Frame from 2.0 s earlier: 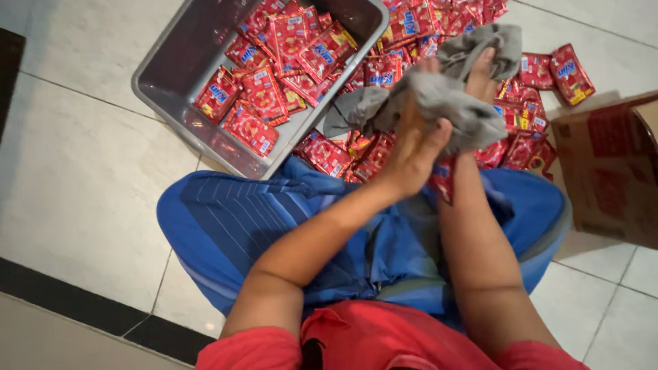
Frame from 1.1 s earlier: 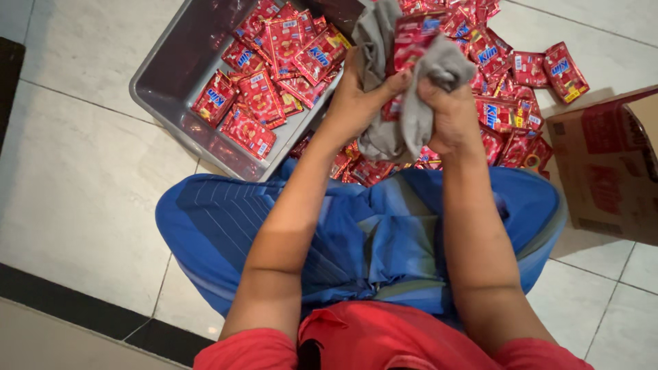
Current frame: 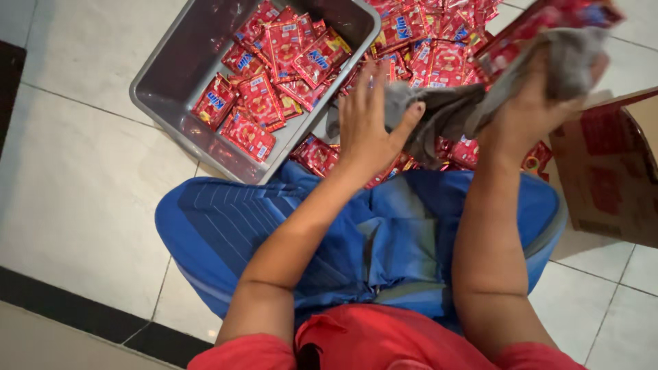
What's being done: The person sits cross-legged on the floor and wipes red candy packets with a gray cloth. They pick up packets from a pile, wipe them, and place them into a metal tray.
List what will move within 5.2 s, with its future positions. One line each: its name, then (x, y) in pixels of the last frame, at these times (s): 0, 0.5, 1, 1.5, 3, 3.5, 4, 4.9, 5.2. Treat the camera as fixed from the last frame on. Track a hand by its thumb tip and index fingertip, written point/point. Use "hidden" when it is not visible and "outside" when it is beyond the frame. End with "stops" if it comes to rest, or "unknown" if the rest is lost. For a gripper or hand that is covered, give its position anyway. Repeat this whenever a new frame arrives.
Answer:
gray cloth: (514, 82) (485, 85) (375, 115) (419, 99) (470, 90) (423, 37) (472, 73) (449, 92) (457, 98)
red Klin packet: (545, 29) (383, 91) (349, 44) (398, 59) (298, 30) stops
red Klin packet: hidden hidden hidden hidden (347, 94) (357, 80) (372, 55) (397, 91) (360, 70)
left hand: (427, 114)/(402, 76) (344, 53)/(402, 31) (326, 23)/(358, 1) (401, 44)/(393, 34) (391, 92)/(356, 76) (393, 61)/(416, 46) (355, 30)/(353, 15) (386, 87)/(398, 86) (345, 40)/(307, 11)
right hand: (538, 48)/(564, 38) (471, 91)/(468, 67) (398, 146)/(397, 129) (415, 106)/(420, 56) (510, 62)/(526, 35) (416, 74)/(427, 34) (507, 56)/(481, 26) (497, 46)/(483, 49) (523, 42)/(509, 44)

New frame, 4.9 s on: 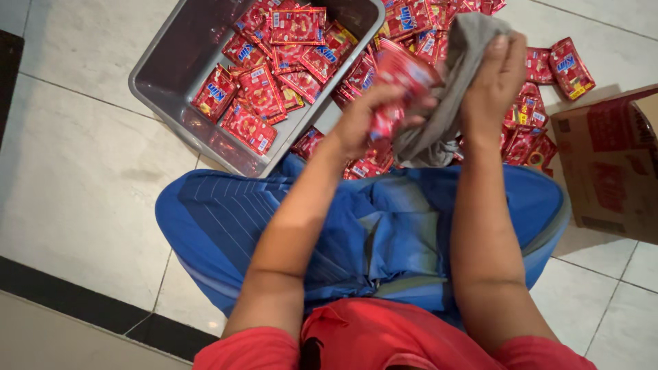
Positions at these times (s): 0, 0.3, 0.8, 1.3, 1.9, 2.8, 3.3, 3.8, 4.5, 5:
gray cloth: (452, 87) (460, 94) (466, 90) (416, 45) (409, 76) (449, 94) (468, 86) (454, 101) (452, 106) (447, 95)
red Klin packet: (399, 87) (363, 66) (298, 28) stops
red Klin packet: hidden (362, 82) (360, 77) hidden hidden (257, 48) (248, 49) stops
red Klin packet: hidden hidden hidden hidden hidden hidden hidden hidden (416, 75) (375, 61)
left hand: (388, 83)/(400, 82) (346, 36)/(307, 6) (393, 99)/(380, 92) (385, 61)/(396, 40) (398, 61)/(374, 28) (381, 62)/(379, 47) (411, 111)/(396, 106) (399, 84)/(389, 78) (402, 90)/(393, 84) (359, 41)/(365, 46)
right hand: (501, 40)/(487, 44) (528, 36)/(514, 38) (533, 37)/(520, 35) (392, 86)/(415, 46) (424, 75)/(424, 51) (493, 45)/(497, 36) (520, 38)/(522, 34) (505, 43)/(507, 36) (494, 49)/(498, 42) (484, 49)/(489, 35)

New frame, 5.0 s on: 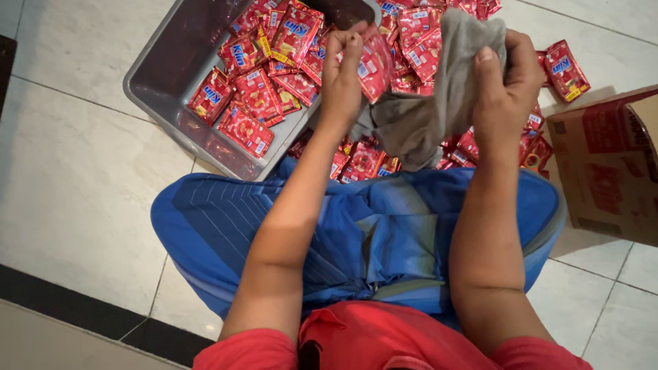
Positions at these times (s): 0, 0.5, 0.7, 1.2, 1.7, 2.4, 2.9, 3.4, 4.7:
gray cloth: (444, 98) (429, 103) (440, 112) (404, 92) (447, 109) (435, 109) (410, 88) (406, 88) (479, 111)
red Klin packet: (372, 64) (406, 91) (418, 68) (380, 88) (329, 94) (279, 100) stops
red Klin packet: hidden hidden hidden hidden (384, 75) (376, 79) (388, 59) (369, 68) (268, 36)
left hand: (357, 44)/(362, 49) (368, 57)/(391, 30) (381, 37)/(372, 22) (372, 63)/(393, 43) (352, 26)/(320, 1) (377, 85)/(367, 79) (389, 60)/(390, 57) (347, 39)/(380, 39) (401, 49)/(398, 32)
right hand: (481, 52)/(486, 38) (457, 51)/(449, 31) (481, 51)/(450, 32) (410, 76)/(415, 51) (494, 65)/(501, 38) (472, 68)/(473, 49) (416, 76)/(430, 58) (399, 97)/(411, 66) (556, 77)/(523, 58)

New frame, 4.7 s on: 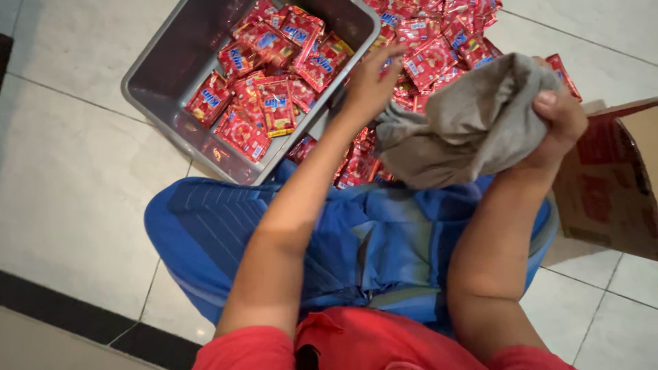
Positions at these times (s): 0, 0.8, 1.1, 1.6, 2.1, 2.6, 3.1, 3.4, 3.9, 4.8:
gray cloth: (473, 123) (483, 103) (485, 103) (380, 117) (428, 111) (409, 122) (452, 105) (459, 104) (480, 110) (386, 84)
red Klin packet: hidden (424, 61) (426, 73) (351, 42) (382, 84) (351, 54) (241, 67) stops
red Klin packet: (306, 150) (306, 150) (306, 150) (306, 150) (306, 150) (306, 150) (302, 151) (303, 148) (401, 67) (363, 128)
left hand: (398, 60)/(395, 43) (432, 77)/(417, 46) (421, 73)/(421, 56) (344, 44)/(345, 16) (372, 71)/(376, 63) (344, 44)/(321, 23) (336, 146)/(337, 136) (343, 131)/(348, 128) (388, 63)/(389, 56) (343, 64)/(374, 49)
right hand: (548, 94)/(515, 74) (540, 63)/(531, 55) (541, 60)/(534, 44) (398, 111)/(384, 92) (464, 71)/(450, 44) (460, 77)/(426, 71) (524, 57)/(491, 48) (531, 59)/(500, 50) (569, 64)/(546, 52) (395, 113)/(394, 68)

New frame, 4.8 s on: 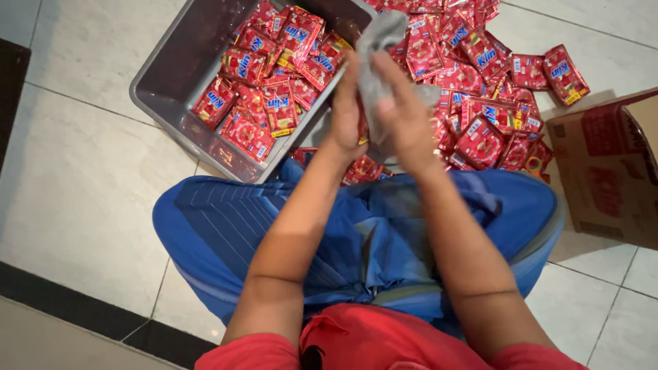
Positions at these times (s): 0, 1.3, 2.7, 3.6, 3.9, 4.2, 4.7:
gray cloth: (380, 77) (442, 102) (378, 130) (450, 99) (458, 90) (411, 41) (422, 62)
red Klin packet: (362, 123) (308, 75) stops
red Klin packet: hidden (414, 48) (283, 29) (314, 28) stops
red Klin packet: hidden hidden (383, 66) (394, 57) (406, 74) (401, 73) (389, 71)
left hand: (339, 59)/(370, 44) (402, 70)/(407, 56) (285, 17)/(259, 12) (396, 67)/(386, 74) (399, 74)/(397, 76) (375, 68)/(394, 58) (375, 65)/(380, 52)
right hand: (390, 106)/(389, 62) (480, 79)/(484, 33) (413, 127)/(391, 108) (498, 83)/(487, 41) (497, 75)/(504, 27) (394, 94)/(396, 51) (425, 82)/(430, 41)

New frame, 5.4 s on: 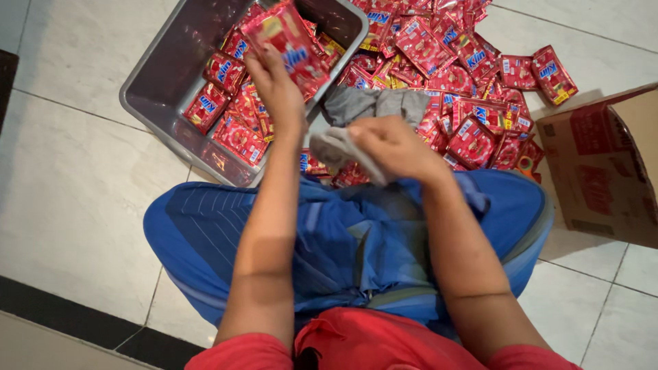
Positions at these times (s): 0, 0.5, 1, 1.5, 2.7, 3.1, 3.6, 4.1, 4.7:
gray cloth: (355, 139) (505, 90) (447, 109) (469, 91) (435, 88) (418, 110) (399, 91) (418, 90) (415, 104)
red Klin packet: (287, 49) (274, 59) stops
red Klin packet: hidden hidden hidden (408, 117) hidden (350, 83) (364, 104) (378, 126) (365, 125)
left hand: (271, 50)/(272, 46) (385, 152)/(394, 117) (423, 99)/(432, 92) (400, 134)/(387, 104) (348, 70)/(385, 41) (332, 74)/(343, 61) (320, 68)/(350, 45) (382, 112)/(401, 89) (352, 92)/(385, 90)
right hand: (362, 130)/(357, 139) (596, 66)/(554, 59) (430, 141)/(450, 57) (459, 85)/(511, 62) (374, 102)/(379, 51) (389, 143)/(368, 122) (369, 122)/(367, 71) (388, 86)/(395, 50) (378, 85)/(389, 58)

